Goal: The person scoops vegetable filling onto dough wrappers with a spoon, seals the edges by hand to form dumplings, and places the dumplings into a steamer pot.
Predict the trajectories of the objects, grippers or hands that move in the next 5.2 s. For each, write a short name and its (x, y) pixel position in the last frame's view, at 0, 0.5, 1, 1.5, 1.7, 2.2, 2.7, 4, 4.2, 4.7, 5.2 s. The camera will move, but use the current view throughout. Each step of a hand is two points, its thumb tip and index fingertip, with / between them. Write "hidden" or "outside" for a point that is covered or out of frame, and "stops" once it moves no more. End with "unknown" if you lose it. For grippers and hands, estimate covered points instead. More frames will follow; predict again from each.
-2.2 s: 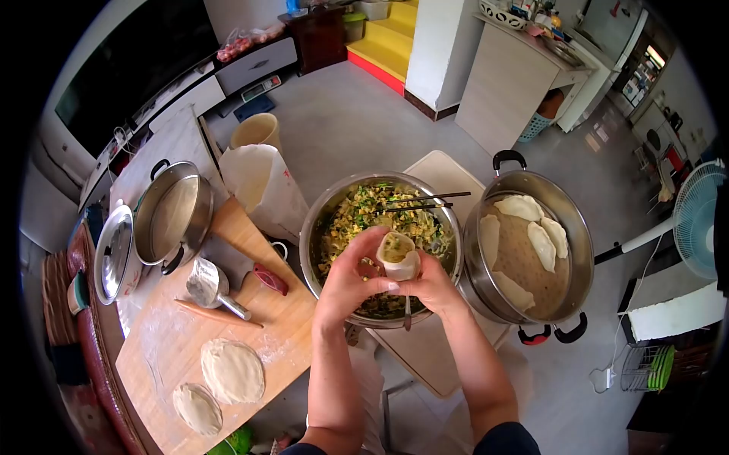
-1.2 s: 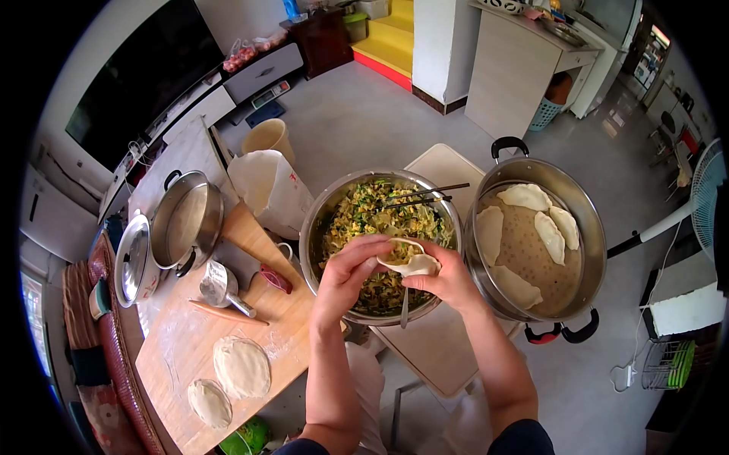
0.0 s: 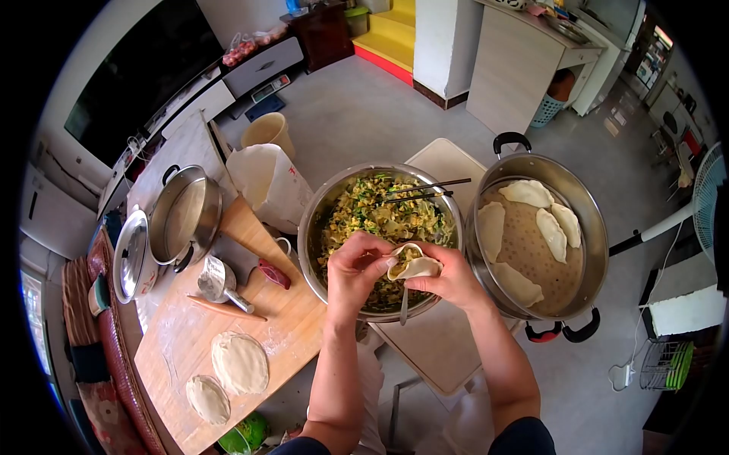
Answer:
left hand: (395, 259)/(391, 252) (390, 256)/(388, 246) (393, 270)/(390, 248) (391, 266)/(389, 253) (394, 267)/(394, 252) (399, 266)/(396, 249) (403, 267)/(399, 250) (405, 272)/(397, 250) (403, 275)/(401, 251) (403, 266)/(401, 249) (409, 271)/(406, 255)

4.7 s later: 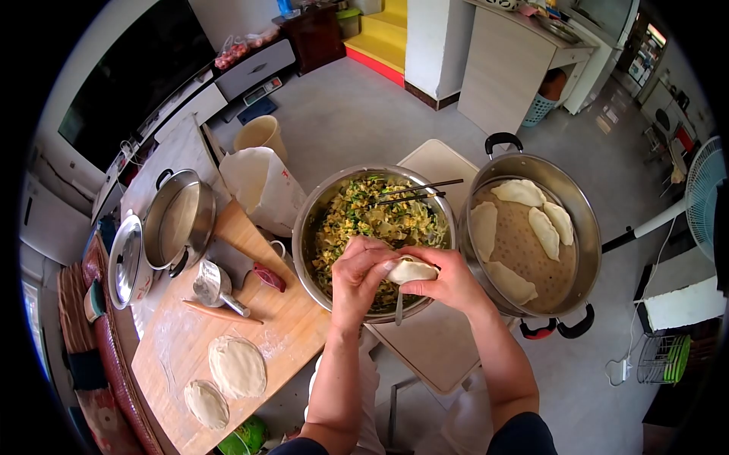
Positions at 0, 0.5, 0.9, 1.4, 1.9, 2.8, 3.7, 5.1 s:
vegetable-filled dumpling: (411, 271) (411, 271) (408, 273) (400, 267) (387, 251) (347, 236) (358, 240) (372, 257)
left hand: (398, 267)/(395, 250) (403, 272)/(400, 255) (398, 271)/(397, 258) (403, 282)/(394, 236) (370, 253)/(382, 228) (331, 239)/(345, 216) (359, 245)/(358, 218) (388, 260)/(383, 236)
right hand: (403, 291)/(400, 253) (399, 290)/(397, 255) (398, 292)/(395, 255) (397, 285)/(394, 258) (419, 227)/(397, 209) (385, 240)/(386, 222) (393, 231)/(395, 220) (379, 239)/(377, 233)

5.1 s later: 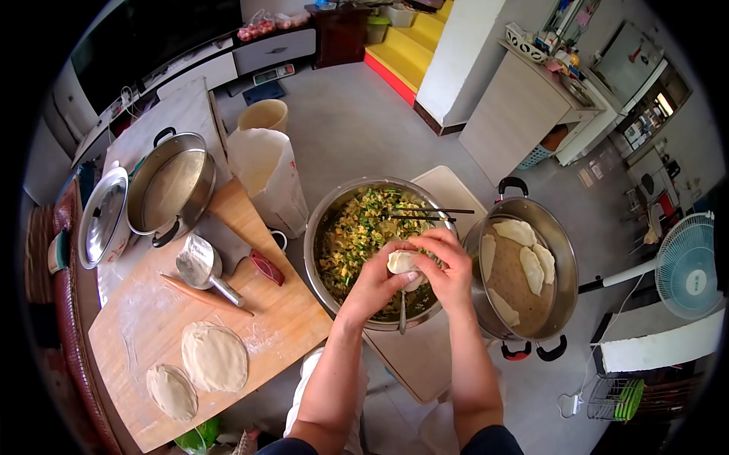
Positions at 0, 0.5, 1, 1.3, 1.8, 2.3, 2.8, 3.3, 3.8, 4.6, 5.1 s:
vegetable-filled dumpling: (404, 267) (403, 268) (399, 268) (391, 256) (389, 252) (389, 246) (409, 251) (450, 292) (524, 261) (514, 257) (517, 259)
left hand: (418, 272)/(414, 250) (412, 280)/(411, 253) (409, 279)/(405, 255) (398, 260)/(396, 238) (390, 248)/(395, 229) (382, 246)/(390, 221) (418, 263)/(402, 232) (443, 274)/(449, 255) (410, 247)/(408, 224) (405, 250)/(399, 224) (403, 251)/(396, 225)
right hand: (416, 252)/(418, 246) (408, 262)/(408, 252) (403, 262)/(400, 249) (429, 240)/(430, 211) (408, 236)/(406, 225) (431, 248)/(430, 240) (415, 262)/(428, 222) (438, 300)/(434, 270) (518, 260)/(526, 251) (509, 264)/(518, 247) (502, 254)/(508, 233)

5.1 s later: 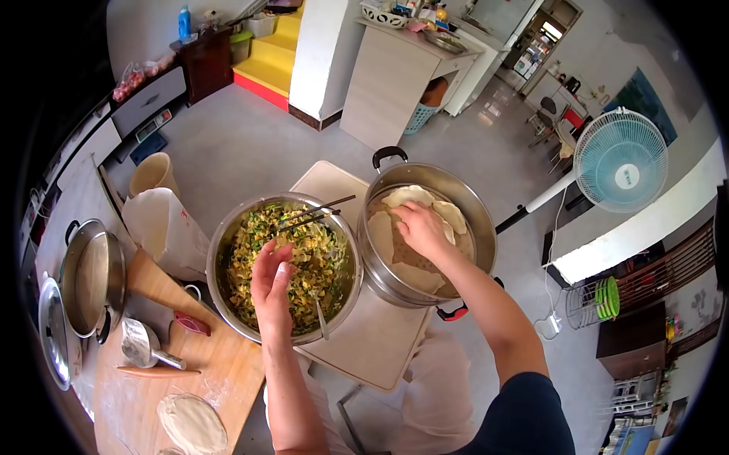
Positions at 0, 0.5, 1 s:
right hand: (397, 226)/(395, 204) (372, 234)/(372, 217) (396, 228)/(387, 216)

